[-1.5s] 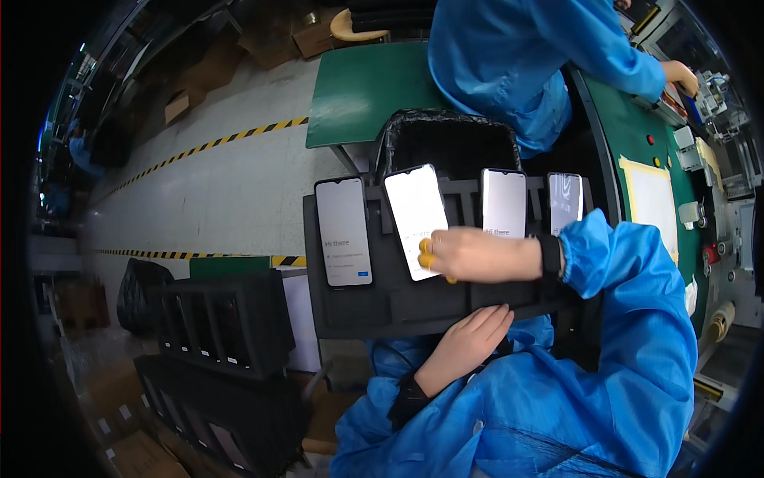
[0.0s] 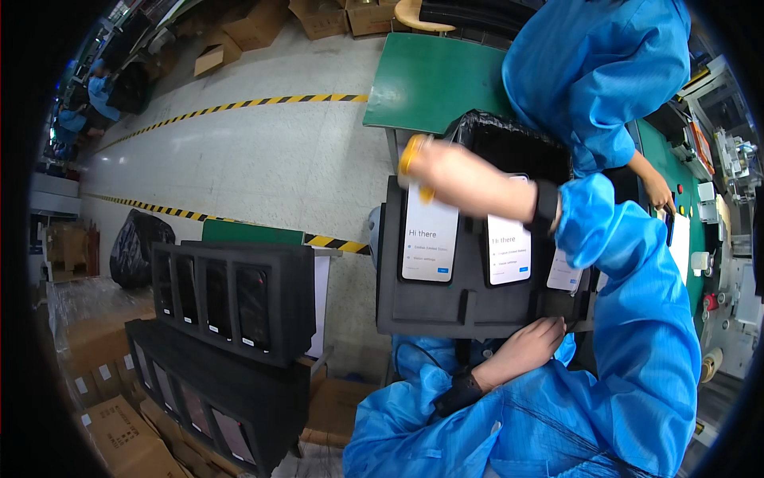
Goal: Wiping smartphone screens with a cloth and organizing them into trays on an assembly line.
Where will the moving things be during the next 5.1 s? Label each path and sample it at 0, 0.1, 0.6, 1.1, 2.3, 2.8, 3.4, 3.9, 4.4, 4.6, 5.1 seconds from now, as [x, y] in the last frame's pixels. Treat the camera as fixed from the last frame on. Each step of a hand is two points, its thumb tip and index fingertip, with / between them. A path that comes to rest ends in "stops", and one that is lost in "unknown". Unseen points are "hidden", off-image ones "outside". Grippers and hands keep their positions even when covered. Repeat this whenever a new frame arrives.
white wiping cloth: [405, 177] [458, 187] [640, 244] [638, 305] [641, 421] [701, 312] [708, 258] [715, 270] [592, 271] [604, 262] [599, 243]
black foam tray with four lit phones: [495, 257] [495, 257] [502, 259] [540, 260] [656, 362] [669, 353] stops
dark grey foam phone tray: hidden hidden hidden hidden [577, 255] [577, 255] [558, 269] [543, 259] [505, 264] stops
black smartphone 3: hidden hidden hidden hidden hidden hidden [567, 271] [567, 271] [567, 271] [552, 273] [568, 251]
black smartphone 4: hidden hidden hidden hidden hidden [600, 270] [600, 270] [600, 270] [600, 270] [597, 274] [596, 251]
clear screen film 3: hidden hidden hidden hidden hidden hidden hidden [566, 273] [566, 273] [552, 273] [567, 251]
clear screen film 4: hidden hidden hidden hidden hidden hidden hidden [589, 271] [589, 271] [591, 273] [594, 251]
left hand: [552, 344]/[562, 325] [552, 345]/[563, 326] [397, 292]/[351, 262] [388, 281]/[383, 235] [666, 294]/[674, 291] [634, 321]/[646, 318] [580, 328]/[586, 313] [576, 331]/[582, 314] [557, 250]/[559, 224] [553, 247]/[549, 226] [573, 205]/[568, 194]
right hand: [424, 188]/[419, 181] [416, 251]/[412, 247] [644, 241]/[642, 228] [638, 307]/[635, 295] [641, 420]/[645, 417] [699, 317]/[704, 311] [706, 264]/[710, 256] [716, 275]/[720, 266] [592, 281]/[592, 267] [608, 264]/[607, 254] [607, 244]/[606, 236]

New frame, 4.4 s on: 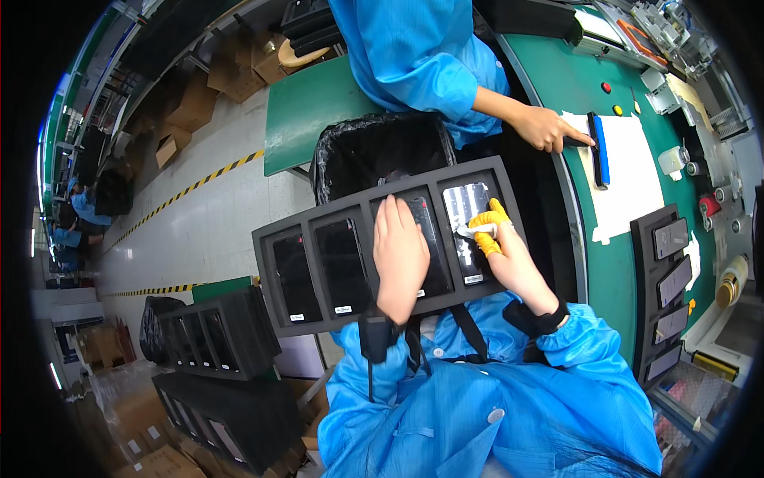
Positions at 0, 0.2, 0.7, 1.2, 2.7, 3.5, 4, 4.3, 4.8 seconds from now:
white wiping cloth: [476, 231] [487, 215] [481, 196] [353, 258] [311, 211] hidden hidden hidden hidden
black smartphone 1: [295, 278] [295, 278] [295, 278] [292, 262] [287, 249] stops
black smartphone 2: [343, 266] [343, 266] [343, 266] [342, 267] [337, 238] stops
black smartphone 3: [418, 247] [417, 250] [414, 224] [409, 214] stops
black smartphone 4: [474, 232] [475, 233] [476, 207] stops
clear screen film 1: [295, 278] [295, 278] [295, 278] [293, 261] [275, 248] [298, 306] hidden hidden hidden
clear screen film 2: [343, 266] [343, 266] [343, 266] [343, 266] [290, 249] [290, 249] [337, 234] [325, 237] hidden
clear screen film 3: [418, 247] [417, 250] [414, 224] [410, 211] [410, 211] [410, 211] [410, 211] [410, 211] [414, 204]
clear screen film 4: [474, 232] [475, 233] [477, 207] [469, 205] stops
left hand: [415, 225]/[400, 200] [420, 222]/[406, 204] [414, 173]/[402, 165] [296, 249]/[286, 237] [310, 290]/[305, 276] [333, 357]/[334, 356] [377, 289]/[370, 264] [373, 290]/[367, 269] [439, 270]/[432, 242]
right hand: [481, 241]/[475, 226] [492, 216]/[489, 204] [491, 193]/[489, 185] [358, 263]/[349, 252] [299, 202]/[287, 208] [298, 281]/[303, 272] [365, 200]/[374, 191] [347, 227]/[349, 220] [433, 172]/[439, 166]

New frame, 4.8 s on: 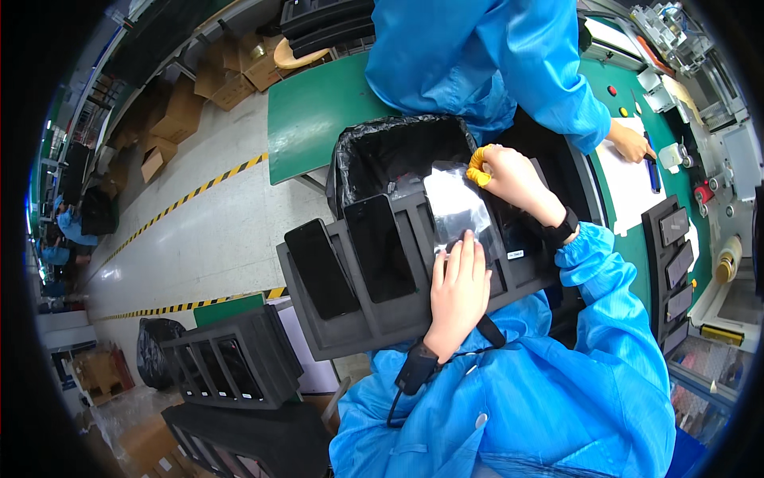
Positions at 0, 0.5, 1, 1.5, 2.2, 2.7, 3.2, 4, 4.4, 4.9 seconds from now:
white wiping cloth: hidden hidden hidden hidden [557, 241] [511, 264] [498, 287] [499, 282] [488, 251] [430, 193]
clear screen film 3: [457, 209] [443, 243] hidden hidden hidden hidden hidden hidden hidden hidden
clear screen film 4: [516, 217] [516, 217] [517, 205] [513, 203] [422, 122] hidden hidden hidden hidden hidden
left hand: [486, 274]/[479, 246] [478, 283]/[476, 265] [532, 279]/[540, 258] [523, 269]/[524, 247] [406, 147]/[400, 130] [498, 272]/[491, 264] [473, 286]/[471, 275] [493, 299]/[488, 288] [472, 316]/[474, 312] [470, 320]/[472, 314]
right hand: [473, 175]/[478, 169] [469, 259]/[476, 247] [531, 169]/[532, 159] [526, 171]/[532, 166] [567, 230]/[543, 214] [524, 257]/[507, 238] [507, 291]/[494, 262] [497, 296]/[497, 271] [492, 259]/[485, 242] [455, 209]/[439, 204]

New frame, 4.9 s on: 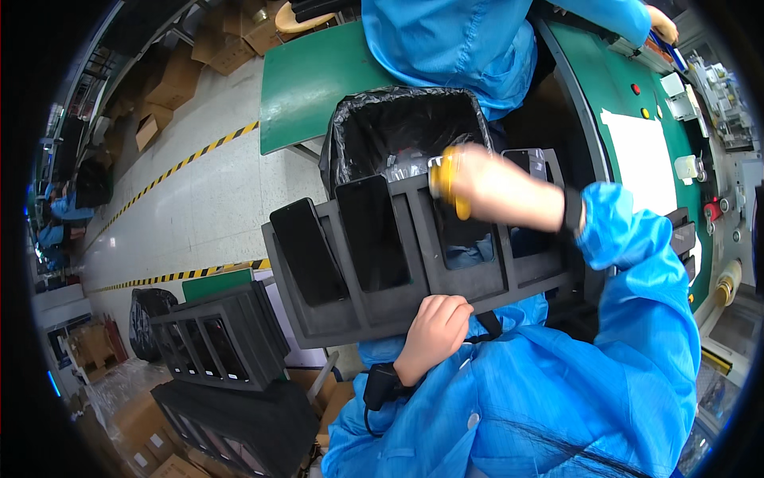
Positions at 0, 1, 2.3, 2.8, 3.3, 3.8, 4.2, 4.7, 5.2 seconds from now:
white wiping cloth: [434, 176] [474, 126] [546, 140] [501, 126] [451, 115] [391, 136] [375, 163] [352, 235] [318, 210]
left hand: [465, 316]/[469, 310] [467, 318]/[470, 313] [460, 315]/[464, 311] [464, 316]/[469, 312] [467, 317]/[470, 313] [431, 330]/[428, 321] stops
right hand: [461, 196]/[444, 188] [488, 137]/[481, 125] [546, 160]/[546, 149] [478, 228]/[460, 221] [460, 126]/[450, 114] [403, 155]/[389, 143] [393, 173]/[372, 165] [376, 244]/[356, 238] [342, 219]/[322, 213]

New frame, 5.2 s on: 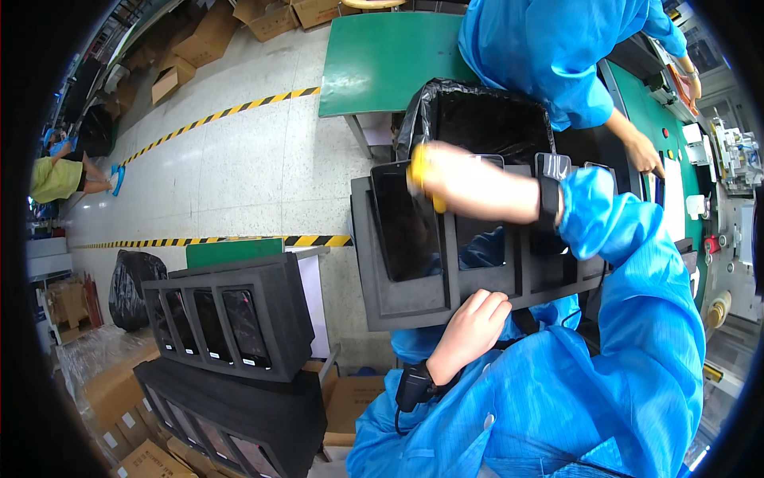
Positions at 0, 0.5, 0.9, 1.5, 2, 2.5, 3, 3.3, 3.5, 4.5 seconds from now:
white wiping cloth: [413, 179] [398, 154] [382, 220] [395, 113] [619, 226] [608, 246] [626, 387] [609, 407] [607, 403] [640, 357]
dark grey foam phone tray: [495, 244] [495, 244] [495, 244] [495, 244] [497, 234] [513, 232] [623, 315] [634, 337] [638, 331] [665, 312]
black smartphone 1: [406, 222] [406, 222] [406, 222] [406, 222] [399, 229] [412, 232] [633, 250] [655, 277] [658, 273] [672, 272]
black smartphone 2: [480, 221] [480, 221] [480, 221] [480, 221] [468, 207] [485, 213] [640, 286] [651, 314] [652, 311] [671, 311]
black smartphone 3: [552, 203] [552, 203] [552, 203] [551, 204] [551, 205] [566, 215] [656, 335] [652, 359] [653, 356] [671, 346]
black smartphone 4: hidden hidden hidden hidden [596, 210] [604, 223] [653, 363] [644, 389] [644, 386] hidden
left hand: [503, 316]/[507, 308] [501, 321]/[507, 309] [503, 322]/[507, 311] [502, 319]/[506, 309] [375, 293]/[352, 267] [358, 296]/[342, 262] [549, 242]/[569, 210] [626, 253]/[639, 243] [639, 247]/[648, 247] [603, 243]/[601, 226]
right hand: [437, 194]/[419, 182] [410, 168]/[411, 161] [407, 239]/[396, 228] [410, 120]/[397, 111] [621, 222]/[616, 205] [611, 246]/[609, 220] [627, 387]/[632, 379] [611, 407]/[618, 403] [611, 404]/[616, 401] [645, 353]/[651, 337]

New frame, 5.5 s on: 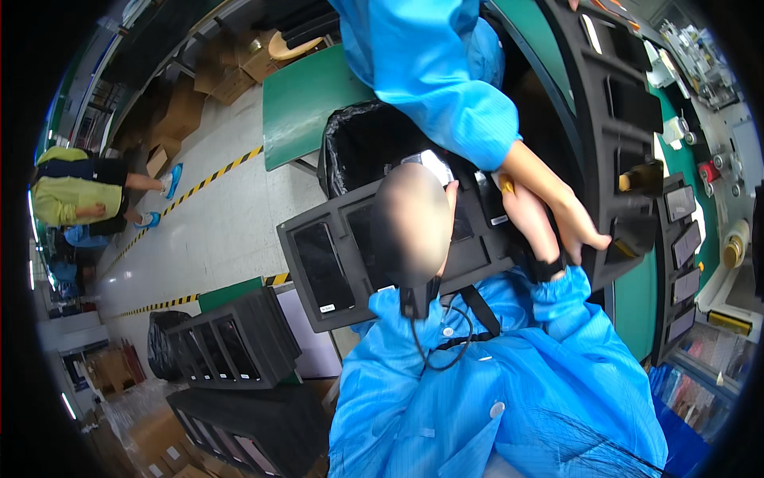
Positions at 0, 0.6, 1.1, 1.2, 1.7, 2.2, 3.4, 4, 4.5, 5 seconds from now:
white wiping cloth: hidden [395, 238] [380, 218] [385, 218] hidden hidden hidden hidden hidden hidden
black smartphone 5: [321, 268] [329, 253] [316, 236] [319, 239] [319, 242] stops
black smartphone 6: [369, 245] [385, 246] [378, 217] [377, 220] stops
clear screen film 5: [321, 268] [327, 254] [308, 238] [309, 241] [308, 243] [328, 360] hidden hidden hidden hidden
clear screen film 6: hidden [377, 248] [365, 221] [362, 224] [344, 234] [344, 234] [432, 245] hidden hidden hidden
clear screen film 7: [441, 197] [441, 197] [441, 197] [441, 197] [441, 197] [441, 197] [441, 197] [427, 231] hidden hidden
clear screen film 8: [500, 179] [500, 179] [500, 179] [500, 179] [500, 179] [500, 179] [500, 179] [500, 179] [491, 176] [499, 233]
left hand: [448, 187]/[406, 170] [355, 249]/[307, 243] [341, 229]/[296, 219] [338, 235]/[298, 224] [351, 286]/[345, 275] [368, 342]/[372, 336] [446, 296]/[449, 279] [464, 269]/[467, 256] [514, 231]/[515, 201] [495, 248]/[479, 201]
right hand: [505, 187]/[502, 169] [400, 238]/[389, 224] [387, 220]/[379, 207] [394, 217]/[384, 203] [337, 199]/[353, 190] [341, 343]/[345, 334] [451, 209]/[445, 206] [463, 244]/[463, 233] [509, 143]/[512, 132] [536, 270]/[527, 256]

